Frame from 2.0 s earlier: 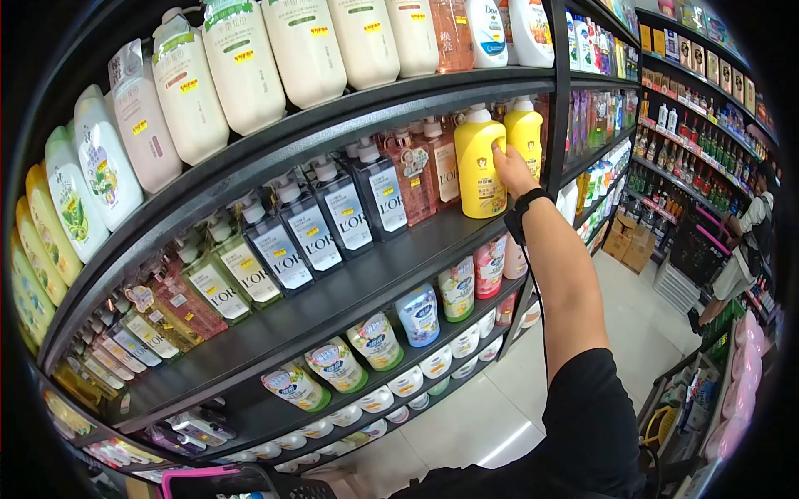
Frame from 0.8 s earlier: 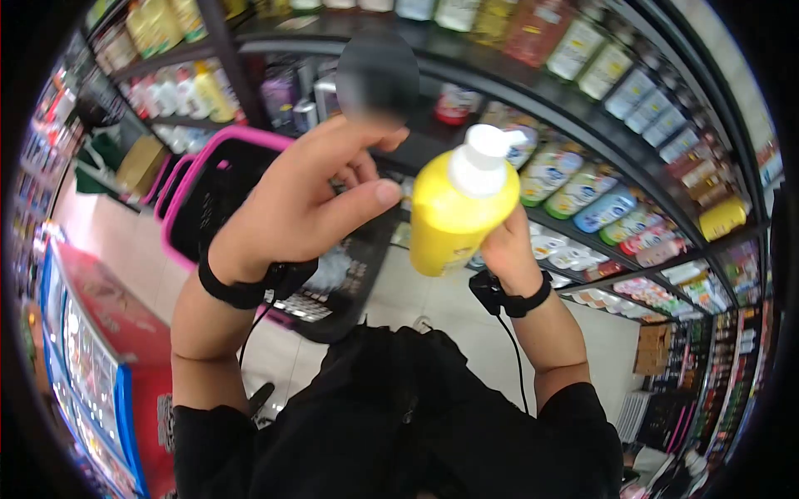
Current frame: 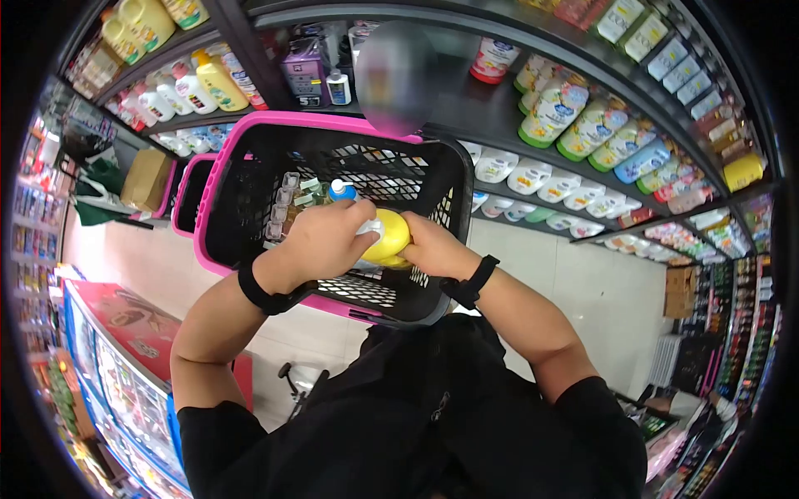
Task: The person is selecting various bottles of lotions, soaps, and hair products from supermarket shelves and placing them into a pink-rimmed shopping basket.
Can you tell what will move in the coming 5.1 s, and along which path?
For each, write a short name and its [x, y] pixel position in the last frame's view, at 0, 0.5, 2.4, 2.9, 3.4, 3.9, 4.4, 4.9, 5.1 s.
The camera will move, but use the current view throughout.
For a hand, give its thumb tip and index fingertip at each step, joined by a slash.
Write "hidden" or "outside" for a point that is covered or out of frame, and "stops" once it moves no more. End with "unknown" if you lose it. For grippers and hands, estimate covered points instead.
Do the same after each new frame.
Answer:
yellow bottle with white pump: [383, 237] [368, 246] hidden hidden hidden hidden [352, 251] stops
yellow bottle with white pump: [743, 171] [743, 171] [743, 171] [742, 176] [741, 182] [739, 189] [653, 203] [497, 198] [450, 207]
left hand: [372, 238]/[367, 217] [357, 248]/[359, 233] unknown
right hand: [393, 249]/[394, 228] [484, 272]/[499, 235] unknown

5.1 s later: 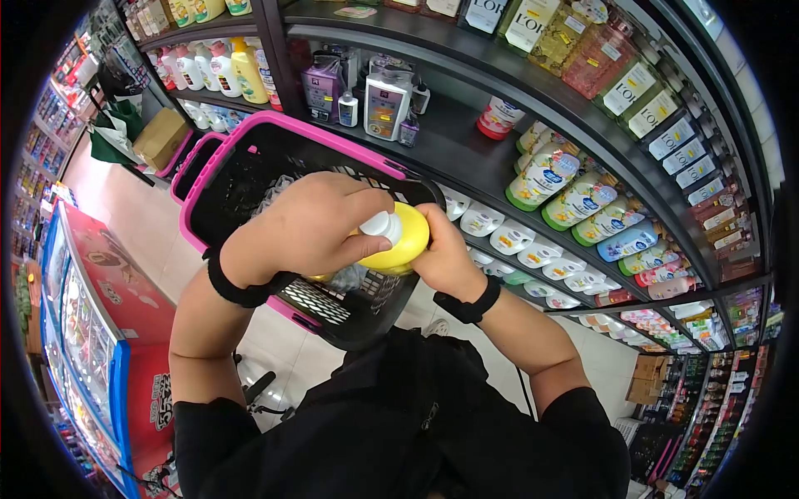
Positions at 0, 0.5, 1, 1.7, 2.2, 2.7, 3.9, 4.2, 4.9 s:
yellow bottle with white pump: [395, 240] [366, 230] [368, 231] [356, 232] [356, 231] [362, 238] [354, 226] stops
left hand: [379, 243]/[386, 208] [367, 220]/[371, 199] [363, 224]/[368, 211] [349, 230]/[352, 215] [348, 224]/[350, 219] [375, 238]/[381, 210] [424, 282]/[411, 249] [429, 283]/[413, 249] [442, 247]/[435, 224]
right hand: [404, 244]/[403, 216] [396, 252]/[399, 223] [398, 291]/[396, 283] [391, 289]/[390, 280] [389, 289]/[389, 283] [389, 291]/[395, 289] [538, 193]/[565, 185] [533, 184]/[558, 173] [532, 188]/[552, 173]

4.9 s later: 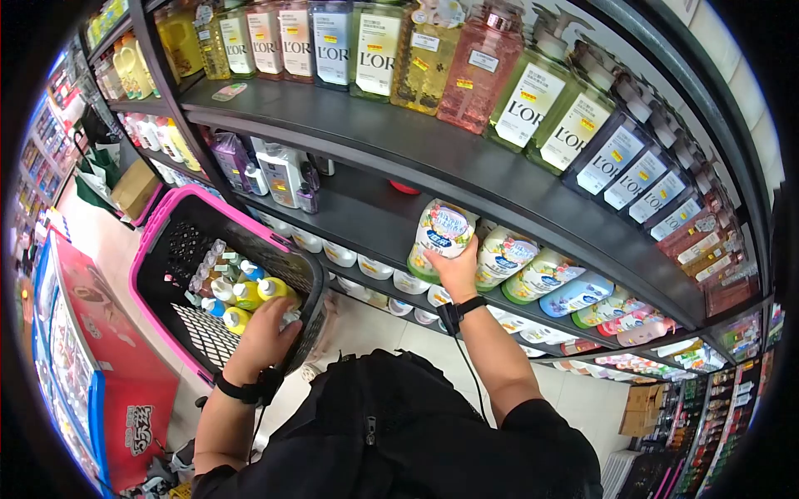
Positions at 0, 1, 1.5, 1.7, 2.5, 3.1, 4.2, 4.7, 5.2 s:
pale green floral bottle with gold pump: [441, 240] [216, 322] [216, 329] [227, 327] [261, 316] hidden [264, 314] stops
pale green floral bottle with gold pump: [503, 257] [503, 257] [503, 257] [503, 257] [503, 257] [503, 257] [499, 261] [492, 260] [475, 278]
left hand: [298, 327]/[293, 303] [183, 341]/[172, 293] [192, 332]/[194, 309] [215, 334]/[219, 313] [261, 316]/[262, 306] [257, 312]/[261, 307] [306, 362]/[299, 330] [309, 363]/[298, 328] [274, 370]/[264, 338]
right hand: [426, 252]/[457, 230] [251, 361]/[244, 285] [238, 355]/[248, 305] [247, 347]/[253, 312] [258, 351]/[258, 343] [258, 353]/[259, 348] [485, 264]/[524, 262] [478, 268]/[518, 256] [473, 280]/[491, 263]

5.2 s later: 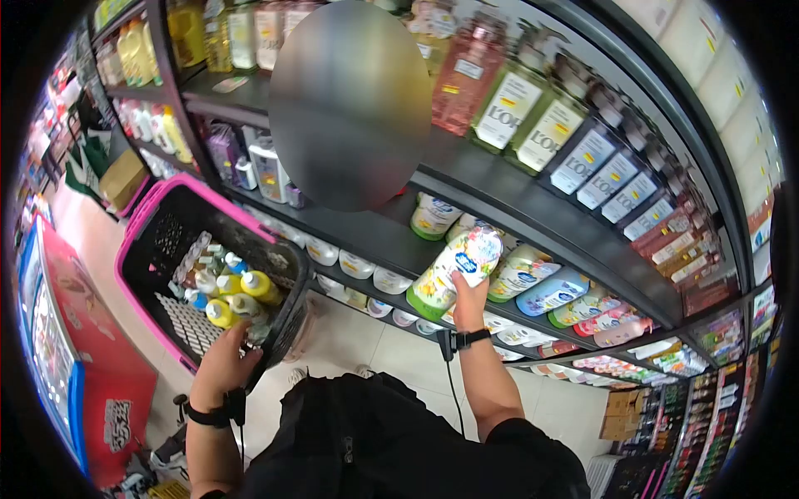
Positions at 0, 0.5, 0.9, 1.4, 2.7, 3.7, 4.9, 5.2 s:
pale green floral bottle with gold pump: [454, 273] [317, 313] [176, 298] [194, 293] [276, 301] hidden hidden hidden
pale green floral bottle with gold pump: [522, 273] [522, 273] [522, 273] [522, 273] [522, 273] [517, 276] [427, 327] [315, 314]
left hand: [258, 355]/[250, 323] [191, 295]/[194, 289] [148, 285]/[161, 252] [184, 294]/[182, 268] [280, 303]/[277, 289] [290, 310]/[290, 290] [324, 304]/[327, 291] [227, 286]/[260, 267]
right hand: [453, 274]/[470, 260] [329, 347]/[350, 291] [218, 335]/[228, 275] [222, 326]/[231, 274] [398, 466]/[406, 471] [514, 273]/[550, 268] [424, 339]/[438, 301] [310, 352]/[319, 280]

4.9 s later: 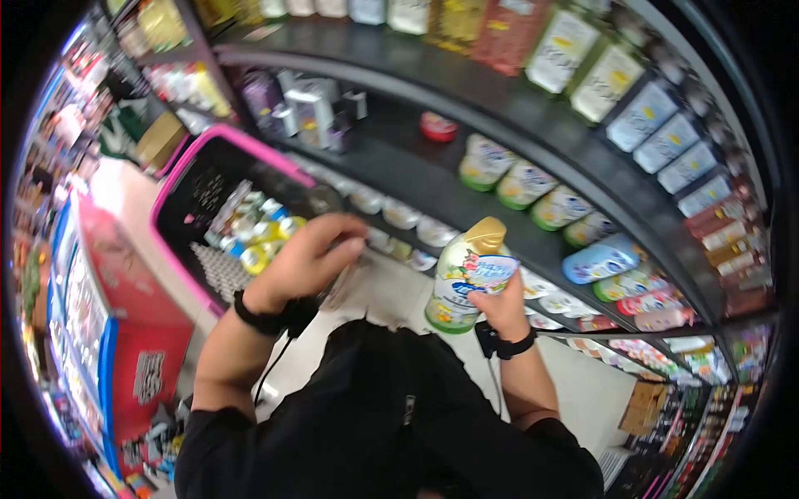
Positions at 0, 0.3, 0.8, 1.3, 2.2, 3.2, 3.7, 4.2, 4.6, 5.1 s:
pale green floral bottle with gold pump: [468, 282] [334, 258] [215, 238] [250, 252] [308, 266] hidden hidden hidden hidden hidden
light blue bottle with gold pump: [602, 259] [602, 259] [602, 259] [602, 259] [602, 259] [602, 259] [599, 262] [596, 263] [594, 267] [497, 282]
left hand: [355, 246]/[361, 233] [237, 218]/[281, 202] [186, 238]/[190, 221] [244, 257]/[240, 241] [304, 269]/[305, 261] [303, 231]/[303, 219] [393, 292]/[405, 266] [411, 304]/[417, 281] [409, 307]/[416, 284] [398, 275]/[402, 263]
right hand: [463, 294]/[482, 254] [335, 298]/[351, 220] [237, 274]/[247, 217] [258, 275]/[264, 238] [282, 302]/[284, 282] [534, 275]/[543, 271] [596, 261]/[618, 262] [594, 262]/[612, 258] [589, 268]/[607, 261] [483, 306]/[513, 264]

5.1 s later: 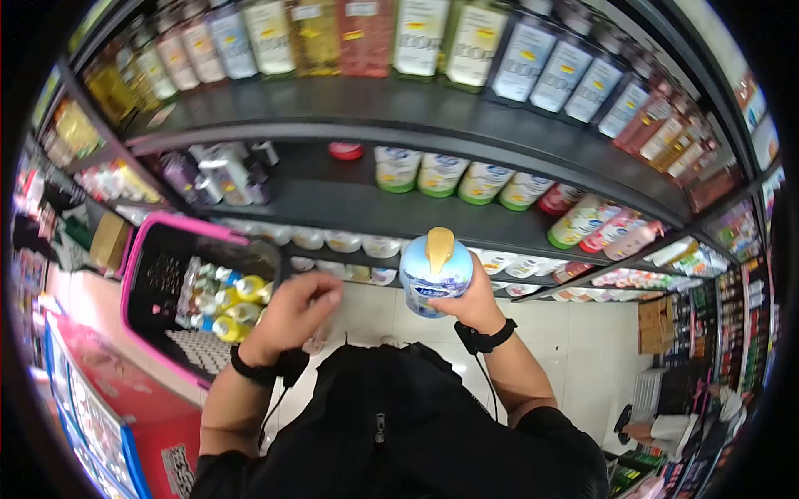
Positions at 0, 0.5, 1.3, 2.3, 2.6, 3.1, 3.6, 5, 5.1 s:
light blue bottle with gold pump: [436, 273] [200, 315] [227, 343] [275, 338] hidden hidden hidden hidden hidden
green floral bottle with gold pump: [581, 222] [581, 222] [581, 222] [581, 222] [581, 222] [581, 222] [581, 222] [506, 277] [478, 282]
left hand: [336, 300]/[337, 287] [165, 347]/[156, 306] [216, 344]/[212, 338] [268, 343]/[268, 337] [272, 351]/[274, 342] [257, 345]/[255, 341] [288, 291]/[288, 281] [392, 309]/[390, 294] [383, 311]/[382, 294]
right hand: [429, 300]/[445, 250] [230, 344]/[216, 286] [235, 351]/[224, 323] [273, 349]/[258, 327] [276, 349]/[261, 327] [345, 317]/[343, 296] [582, 236]/[601, 234] [511, 283]/[518, 254] [479, 298]/[483, 259]

